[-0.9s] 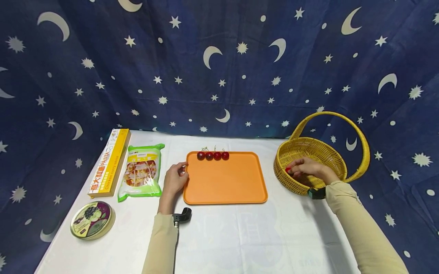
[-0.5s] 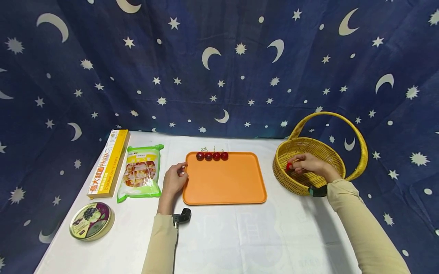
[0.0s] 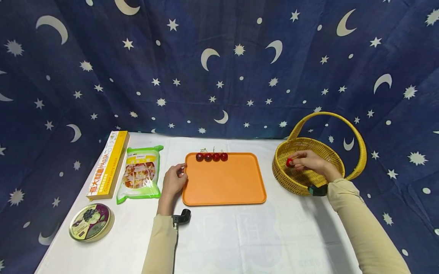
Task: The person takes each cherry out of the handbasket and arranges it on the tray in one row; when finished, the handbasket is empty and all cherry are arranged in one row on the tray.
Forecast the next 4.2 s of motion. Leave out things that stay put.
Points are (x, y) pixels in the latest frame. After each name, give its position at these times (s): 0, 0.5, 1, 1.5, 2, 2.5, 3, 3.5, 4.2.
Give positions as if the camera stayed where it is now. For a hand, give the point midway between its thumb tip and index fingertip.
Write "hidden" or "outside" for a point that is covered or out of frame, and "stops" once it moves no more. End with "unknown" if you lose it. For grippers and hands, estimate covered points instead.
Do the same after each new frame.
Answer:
dark red cherry: (290, 163) (280, 152) (250, 150) (230, 157) stops
right hand: (292, 161) (282, 151) (253, 148) (233, 155) (233, 155) (235, 154) (252, 147) (287, 149) (288, 173)

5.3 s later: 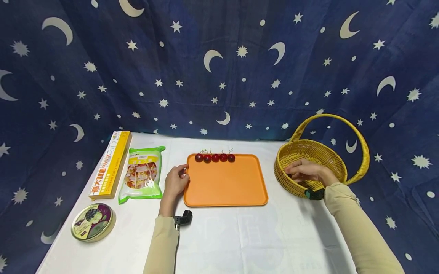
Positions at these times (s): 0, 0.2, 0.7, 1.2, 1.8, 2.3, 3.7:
dark red cherry: hidden (289, 172) (288, 160) (275, 154) (248, 155) (239, 156) (239, 157)
right hand: (287, 173) (288, 170) (290, 157) (276, 152) (249, 154) (240, 154) (241, 155)

